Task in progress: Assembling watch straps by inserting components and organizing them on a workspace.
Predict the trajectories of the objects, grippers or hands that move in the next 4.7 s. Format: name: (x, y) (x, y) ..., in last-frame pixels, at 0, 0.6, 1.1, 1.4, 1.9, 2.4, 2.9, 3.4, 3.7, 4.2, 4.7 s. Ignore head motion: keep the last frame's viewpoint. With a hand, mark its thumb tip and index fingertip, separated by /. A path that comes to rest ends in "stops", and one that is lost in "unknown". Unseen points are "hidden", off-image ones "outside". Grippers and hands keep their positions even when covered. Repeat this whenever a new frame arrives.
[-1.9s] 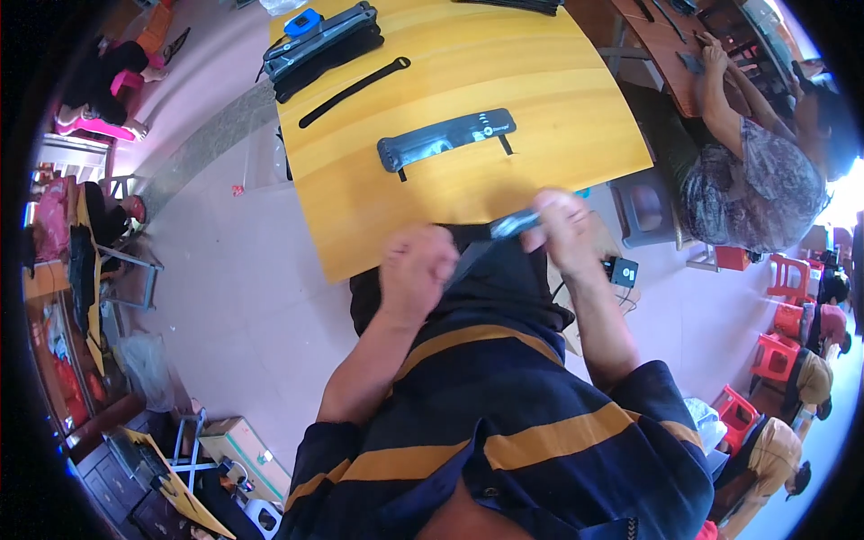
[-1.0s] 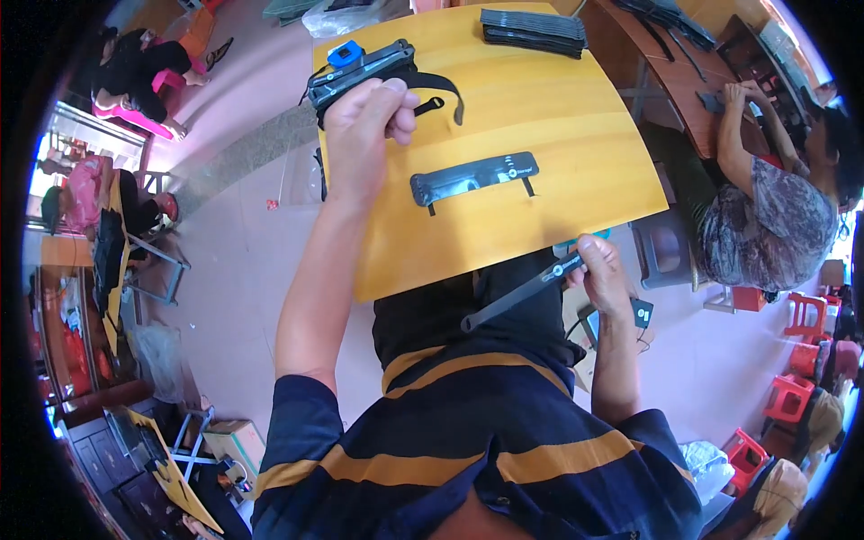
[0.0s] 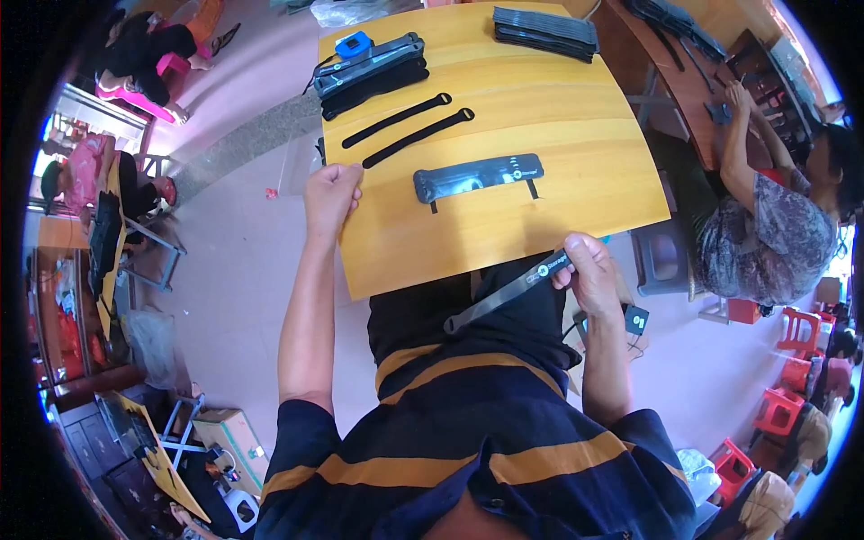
glossy strap with white logo: (510, 290) (487, 286) (500, 274) (494, 274) (492, 275) (489, 279) (488, 281) (482, 286) (482, 287) (481, 285) (492, 284)
left hand: (358, 165)/(357, 184) (495, 313)/(488, 297) (503, 300)/(500, 287) (480, 275)/(481, 271) (484, 278)/(483, 280) (485, 284)/(486, 286) (480, 287)/(484, 287) (475, 292)/(478, 296) (475, 293)/(474, 296) (472, 293)/(473, 296) (480, 293)/(471, 296)
right hand: (571, 233)/(563, 265) (534, 233)/(526, 268) (499, 269)/(492, 242) (499, 274)/(496, 250) (496, 285)/(499, 271) (495, 289)/(498, 281) (493, 291)/(498, 285) (487, 298)/(489, 290) (488, 297)/(488, 287) (486, 296)/(486, 287) (493, 290)/(494, 283)

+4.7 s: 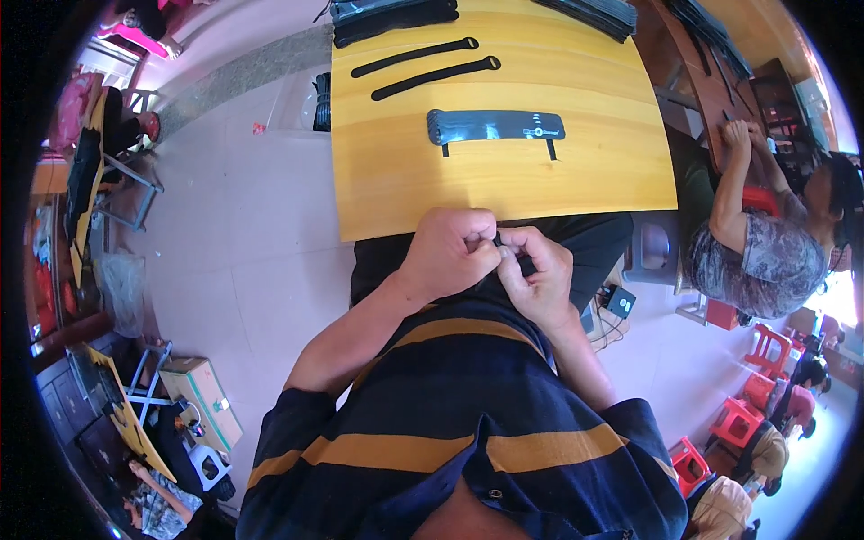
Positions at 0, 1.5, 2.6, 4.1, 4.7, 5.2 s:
glossy strap with white logo: (498, 242) (493, 247) (590, 235) (606, 259) (570, 245) (554, 244)
left hand: (484, 250)/(474, 252) (494, 234)/(482, 246) (566, 292)/(530, 302) (527, 58)/(514, 63) (572, 214)/(563, 213) (544, 219)/(540, 222)
right hand: (498, 249)/(502, 241) (503, 232)/(497, 237) (633, 189)/(617, 190) (641, 218)/(626, 221) (587, 203)/(583, 208) (555, 230)/(564, 223)

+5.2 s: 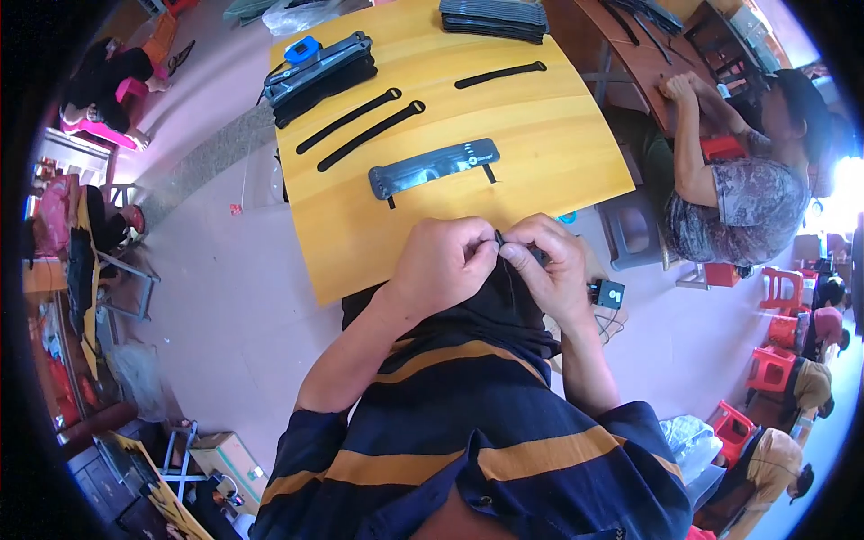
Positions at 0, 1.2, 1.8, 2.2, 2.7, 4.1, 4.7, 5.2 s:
glossy strap with white logo: (505, 263) (473, 254) (473, 255) (471, 257) stops
left hand: (489, 243)/(487, 247) (467, 266)/(463, 270) stops
right hand: (502, 250)/(509, 242) (479, 267)/(481, 262) (478, 267)/(480, 261) (478, 267)/(478, 262) (483, 272)/(485, 267) stops

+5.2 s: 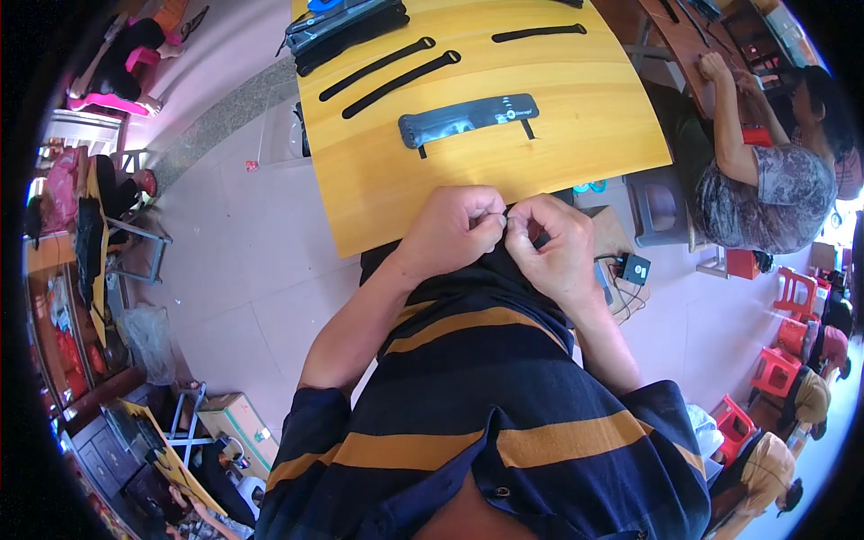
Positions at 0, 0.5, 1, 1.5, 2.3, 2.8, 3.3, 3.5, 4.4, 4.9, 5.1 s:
glossy strap with white logo: (506, 216) (504, 214) (501, 215) (495, 216) (510, 248) (522, 256) (297, 218) (180, 299) (271, 286) (285, 281) (289, 274)
short black strap with buckle: hidden hidden hidden hidden hidden hidden (688, 166) (719, 172) (605, 105) (576, 94) (573, 77)
left hand: (498, 223)/(494, 230) (492, 224)/(485, 227) (491, 220)/(482, 227) (485, 225)/(476, 234) (502, 214)/(488, 226) (522, 229)/(491, 242) (247, 233)/(251, 230) (146, 306)/(163, 327) (206, 291)/(221, 304) (234, 281)/(241, 278) (244, 272)/(256, 269)
right hand: (516, 223)/(520, 223) (512, 225)/(520, 224) (507, 227)/(518, 220) (504, 226)/(510, 223) (509, 201)/(516, 222) (520, 200)/(521, 232) (740, 172)/(730, 184) (750, 164)/(740, 174) (557, 69)/(572, 77) (582, 108)/(589, 96) (575, 95)/(584, 81)

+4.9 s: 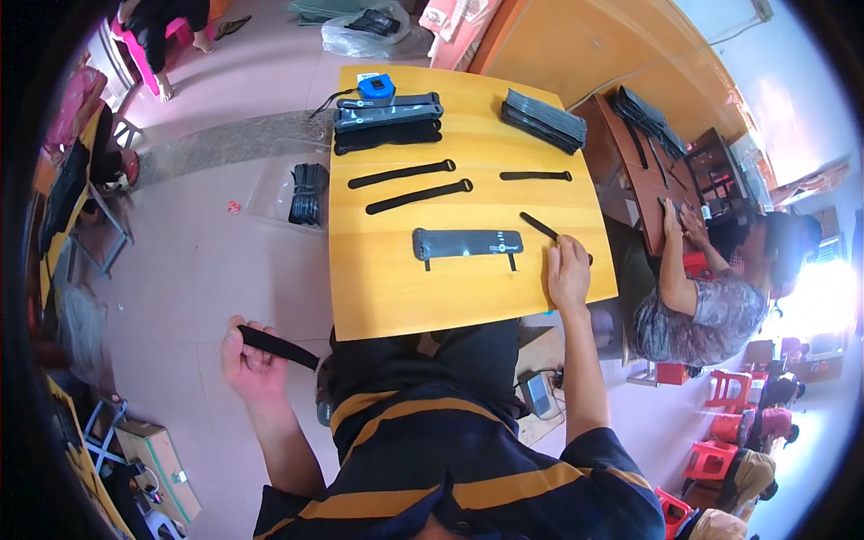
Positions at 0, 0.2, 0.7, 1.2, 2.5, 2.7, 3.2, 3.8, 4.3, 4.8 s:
glossy strap with white logo: (279, 347) (293, 343) (384, 325) (467, 315) (472, 275) (469, 269) (465, 269) stops
short black strap with buckle: (552, 235) (553, 220) (549, 212) stops
left hand: (228, 329)/(236, 330) (248, 327)/(259, 328) (384, 320)/(373, 347) (463, 339)/(444, 338) (411, 277)/(413, 284) (407, 271)/(408, 281) (407, 270)/(403, 278) stops
right hand: (554, 247)/(562, 237) (551, 236)/(560, 223) (461, 308)/(465, 268) (451, 318)/(441, 318) (530, 268)/(527, 280) (527, 260)/(525, 273) (523, 257)/(522, 269) (521, 258)/(519, 269) stops

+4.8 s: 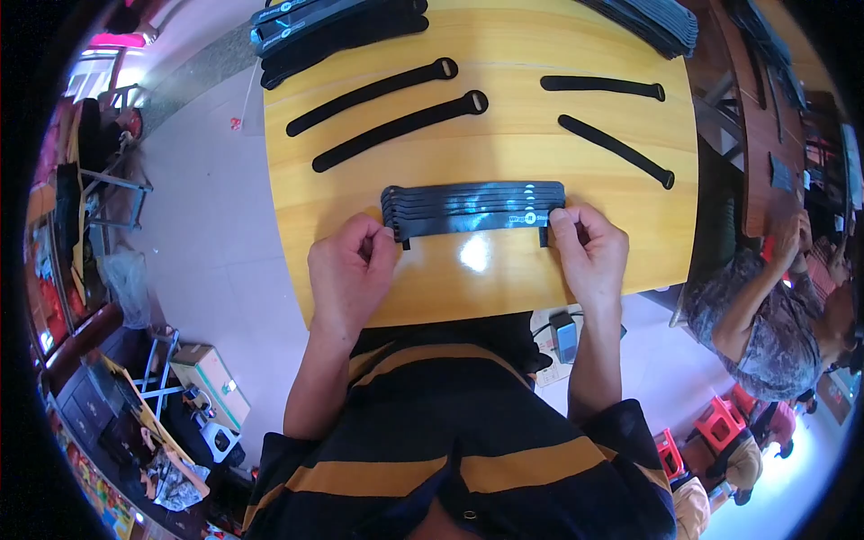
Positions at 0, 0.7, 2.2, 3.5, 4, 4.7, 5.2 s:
glossy strap with white logo: (474, 223) (472, 222) (445, 267) stops
left hand: (384, 231)/(379, 245) (391, 222)/(380, 233) (473, 155)/(468, 115) (422, 154)/(423, 120) (414, 155)/(421, 130) (400, 178)/(400, 152) (428, 266)/(427, 244)
right hand: (558, 212)/(559, 227) (559, 202)/(566, 208) (522, 136)/(535, 100) (440, 139)/(438, 93) (538, 134)/(545, 94) (607, 143)/(617, 125) (613, 150)/(622, 148)

